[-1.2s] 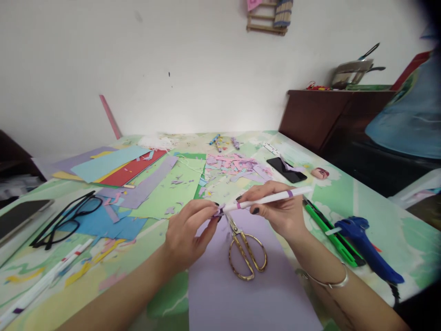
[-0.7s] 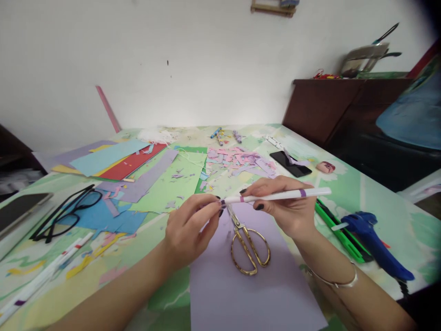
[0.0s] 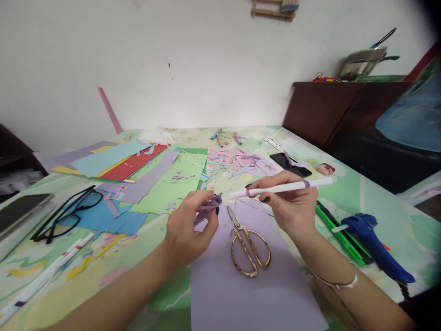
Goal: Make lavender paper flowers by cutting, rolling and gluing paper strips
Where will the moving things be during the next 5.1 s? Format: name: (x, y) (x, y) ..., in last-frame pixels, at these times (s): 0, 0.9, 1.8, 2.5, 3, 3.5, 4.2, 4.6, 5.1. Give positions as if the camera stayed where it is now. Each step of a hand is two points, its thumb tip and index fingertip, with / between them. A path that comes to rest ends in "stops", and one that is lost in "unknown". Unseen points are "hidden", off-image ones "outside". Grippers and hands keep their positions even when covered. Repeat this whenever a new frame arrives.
white marker with purple bands: (279, 188) (260, 191) (259, 195) (263, 189) (234, 190) stops
curled lavender paper flower: (208, 206) (195, 199) (196, 200) (190, 199) (203, 217) (210, 215) (214, 212) (214, 213) (221, 211)
left hand: (211, 211)/(213, 194) (215, 202)/(203, 182) (215, 205)/(202, 189) (212, 202)/(196, 190) (214, 210)/(214, 206) (208, 210)/(215, 206) (216, 212)/(220, 201) (219, 216)/(222, 200) (218, 218)/(223, 218)
right hand: (258, 197)/(263, 188) (243, 198)/(246, 191) (237, 201)/(239, 194) (245, 186)/(239, 185) (225, 214)/(220, 213) (238, 199)/(235, 202) (234, 209)/(228, 212) (234, 210)/(230, 214) (235, 212)/(235, 217)

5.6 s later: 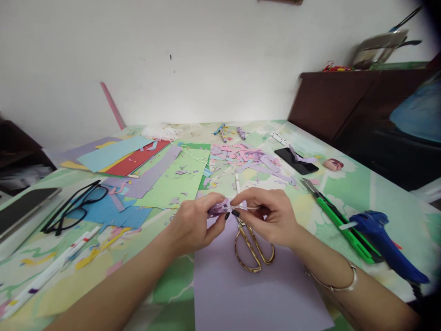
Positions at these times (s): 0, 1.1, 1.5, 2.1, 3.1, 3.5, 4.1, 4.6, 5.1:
curled lavender paper flower: (220, 209) (219, 211) (218, 209) (219, 212) (223, 216) (215, 212) (219, 208) (220, 207) (210, 195)
left hand: (222, 214)/(226, 203) (222, 216)/(225, 205) (220, 214)/(223, 207) (217, 216)/(224, 218) (225, 222)/(230, 212) (219, 212)/(225, 201) (216, 208)/(224, 200) (219, 204)/(223, 199) (219, 199)/(206, 183)
right hand: (237, 212)/(234, 210) (239, 219)/(227, 217) (241, 212)/(228, 214) (240, 213)/(233, 205) (236, 218)/(227, 221) (240, 213)/(226, 208) (244, 207)/(236, 209) (243, 209)/(240, 212) (235, 197)/(230, 187)

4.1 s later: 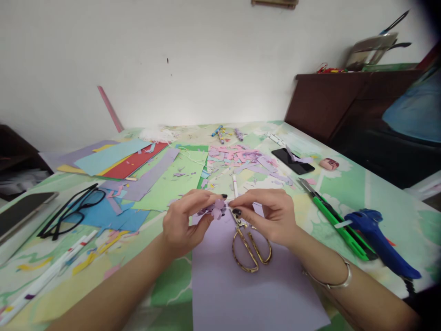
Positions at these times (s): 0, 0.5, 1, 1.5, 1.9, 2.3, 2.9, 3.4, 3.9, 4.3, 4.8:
curled lavender paper flower: (215, 209) (216, 208) (206, 197) (204, 188) (195, 178) (198, 182) (201, 182) (202, 181) (185, 166) (195, 173) (194, 173)
left hand: (212, 209)/(220, 201) (215, 205)/(219, 200) (216, 200)/(202, 184) (217, 195)/(200, 177) (211, 194)/(200, 168) (206, 197)/(207, 181) (207, 195)/(203, 179) (207, 194)/(202, 177) (189, 180)/(185, 171) (193, 186)/(194, 179) (192, 183)/(191, 177)
right hand: (239, 208)/(231, 209) (238, 210)/(236, 213) (231, 198)/(226, 189) (215, 186)/(212, 183) (202, 169)/(203, 167) (207, 163)/(207, 160) (205, 173)/(205, 154) (205, 172)/(206, 155) (210, 167)/(210, 157) (201, 172)/(200, 166) (207, 170)/(206, 167)

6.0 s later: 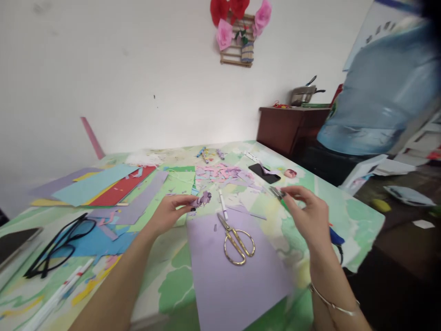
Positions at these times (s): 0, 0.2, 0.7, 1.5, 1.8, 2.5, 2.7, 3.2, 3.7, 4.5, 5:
curled lavender paper flower: (201, 200) (206, 205) (208, 211) (213, 214) (214, 216) (215, 219) stops
blue hot glue gun: (335, 236) (317, 216) (315, 214) (279, 234) (276, 236) (273, 239) (273, 239) (273, 239) (272, 240) (271, 242) (275, 244)
left hand: (195, 206)/(200, 201) (197, 209)/(204, 203) (198, 212)/(208, 207) (201, 215)/(210, 211) (201, 217)/(209, 213) (201, 217)/(210, 215) stops
right hand: (286, 196)/(283, 192) (314, 216)/(317, 213) (315, 220)/(322, 225) (279, 249)/(270, 251) (273, 254)/(266, 251) (271, 257)/(272, 263) (269, 257)/(270, 264) (269, 256)/(272, 265) (269, 259)/(280, 272) (268, 259)/(278, 273) (274, 263)/(281, 275)

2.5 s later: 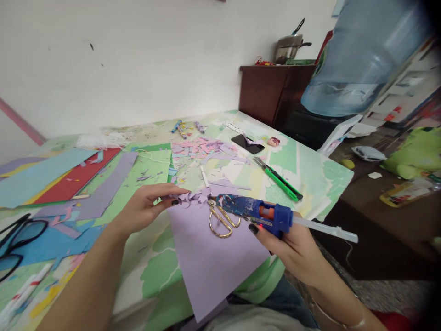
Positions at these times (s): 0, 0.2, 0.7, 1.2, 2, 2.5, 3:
blue hot glue gun: (256, 212) (256, 213) (255, 213) (254, 214) (252, 216) (258, 217) (248, 216)
right hand: (255, 228)/(256, 232) (253, 228)/(254, 234) (252, 227)/(256, 235) (252, 231)/(264, 241) (252, 231)/(262, 242) (258, 233)/(265, 243) (249, 229)/(259, 241)

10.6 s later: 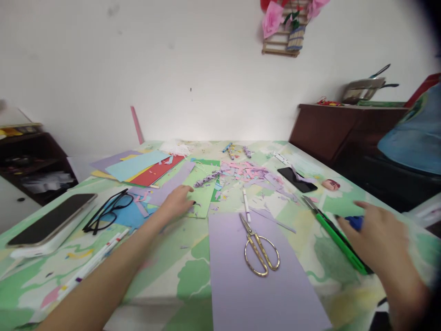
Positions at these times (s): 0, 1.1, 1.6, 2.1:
blue hot glue gun: (354, 223) (371, 232) stops
lavender paper strip: (273, 182) (269, 183) (271, 186) (262, 203)
left hand: (191, 202)/(193, 192) (203, 209)/(199, 205) (200, 206)/(197, 209) (198, 199)/(197, 201)
right hand: (339, 215)/(349, 203) (267, 185)/(270, 183) (268, 185)/(271, 185) (260, 183)/(258, 184)

